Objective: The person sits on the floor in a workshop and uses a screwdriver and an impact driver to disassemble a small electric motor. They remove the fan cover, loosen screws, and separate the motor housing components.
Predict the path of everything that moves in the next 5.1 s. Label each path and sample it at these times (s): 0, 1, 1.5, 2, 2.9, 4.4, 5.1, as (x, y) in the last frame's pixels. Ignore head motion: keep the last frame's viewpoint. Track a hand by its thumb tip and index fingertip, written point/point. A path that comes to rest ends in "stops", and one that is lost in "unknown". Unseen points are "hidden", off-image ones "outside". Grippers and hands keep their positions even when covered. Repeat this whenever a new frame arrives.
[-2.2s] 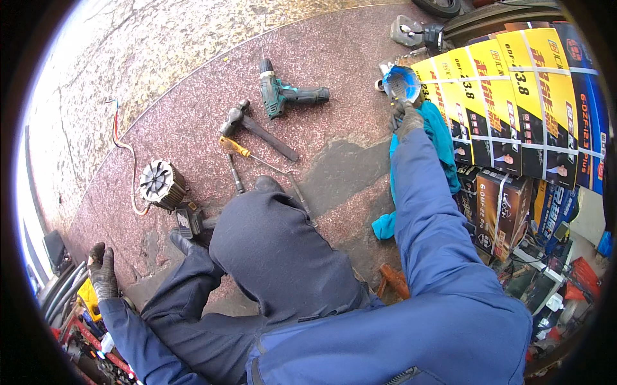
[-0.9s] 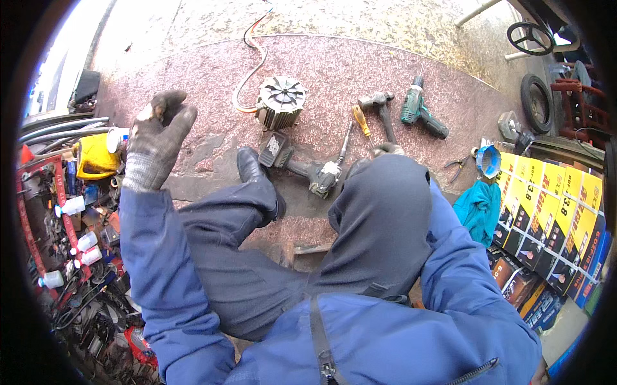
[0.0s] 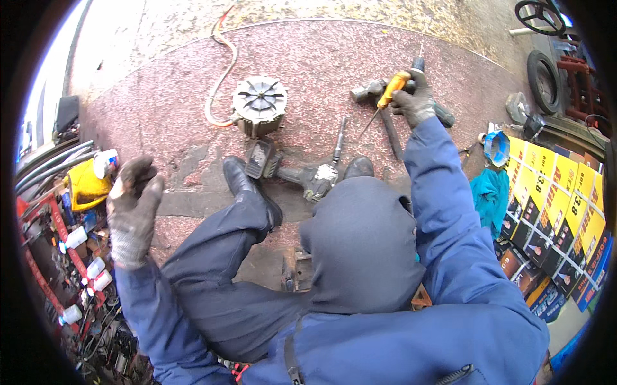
yellow-handled screwdriver: (381, 107) (315, 130) (307, 133) (304, 132) (308, 130) (307, 121) (301, 121)
left hand: (157, 181)/(150, 161) (265, 125)/(234, 84) (271, 136)/(237, 95) (271, 135)/(236, 93) (270, 125)/(236, 95) (262, 110)/(237, 96) (235, 88)/(239, 97)
right hand: (391, 96)/(397, 76) (336, 161)/(334, 141) (326, 153)/(326, 143) (326, 154)/(324, 144) (328, 149)/(325, 139) (331, 134)/(330, 127) (322, 137)/(323, 129)

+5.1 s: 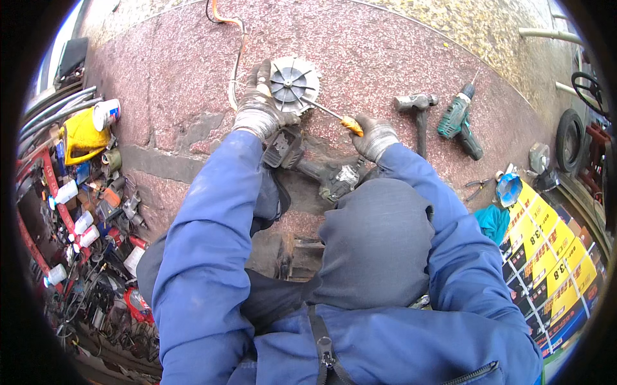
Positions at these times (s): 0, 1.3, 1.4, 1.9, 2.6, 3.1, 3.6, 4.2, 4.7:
yellow-handled screwdriver: (336, 116) (329, 123) (329, 124) (325, 127) (335, 120) (337, 124) (335, 127) (331, 129) (352, 136)
small electric motor with fan and cable: (293, 87) (293, 95) (292, 96) (287, 97) (300, 92) (305, 95) (304, 96) (303, 103) (301, 100)
left hand: (273, 64)/(271, 70) (289, 83)/(268, 81) (285, 81)/(265, 82) (272, 77)/(257, 83) (276, 80)/(268, 86) (282, 82)/(271, 85) (280, 84)/(271, 83) (275, 95)/(271, 98) (270, 94)/(269, 93)
right hand: (353, 137)/(356, 128) (341, 148)/(341, 132) (341, 149)/(343, 134) (339, 150)/(343, 138) (351, 146)/(358, 135) (349, 148)/(355, 136) (348, 152)/(351, 140) (340, 146)/(341, 135) (370, 156)/(372, 142)

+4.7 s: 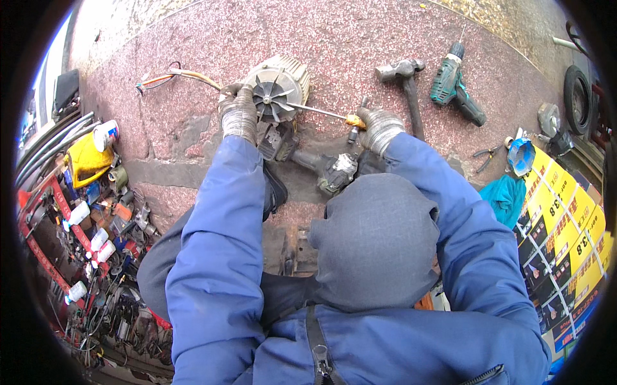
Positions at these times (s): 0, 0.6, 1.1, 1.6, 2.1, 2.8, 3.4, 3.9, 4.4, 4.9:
yellow-handled screwdriver: (337, 116) (334, 116) (324, 115) (316, 103) (316, 103) (304, 97) (311, 94) (305, 93) (307, 97) (302, 91)
small electric motor with fan and cable: (278, 89) (276, 88) (271, 86) (265, 80) (269, 77) (265, 74) stops
left hand: (245, 88)/(245, 87) (246, 88)/(243, 91) (259, 94)/(237, 84) (279, 96)/(238, 79) (275, 107)/(239, 73) (268, 86)/(248, 69) (267, 104)/(235, 67) (272, 102)/(236, 67) (249, 73)/(247, 68) (273, 102)/(236, 70)
right hand: (359, 135)/(360, 120) (358, 134)/(360, 119) (348, 133)/(352, 122) (340, 124)/(346, 110) (335, 121)/(344, 107) (333, 116)/(339, 104) (330, 112)/(340, 100) (329, 113)/(336, 101) (336, 115)/(344, 103) (333, 106)/(337, 94)

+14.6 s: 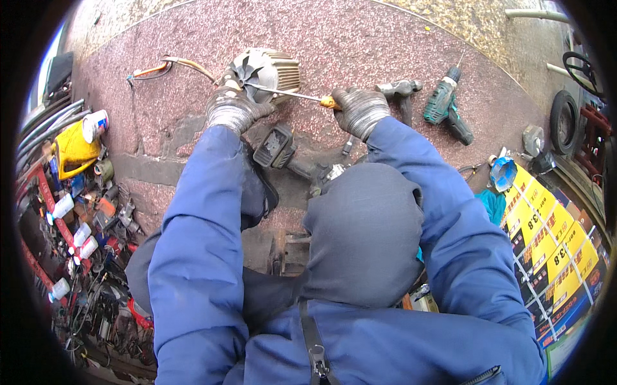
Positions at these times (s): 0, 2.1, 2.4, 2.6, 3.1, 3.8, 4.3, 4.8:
left hand: (265, 112)/(232, 71) (270, 109)/(234, 71) (269, 110)/(239, 67) (268, 108)/(231, 69) (272, 109)/(237, 65) (268, 108)/(230, 68) (278, 102)/(236, 70) (262, 102)/(236, 70)

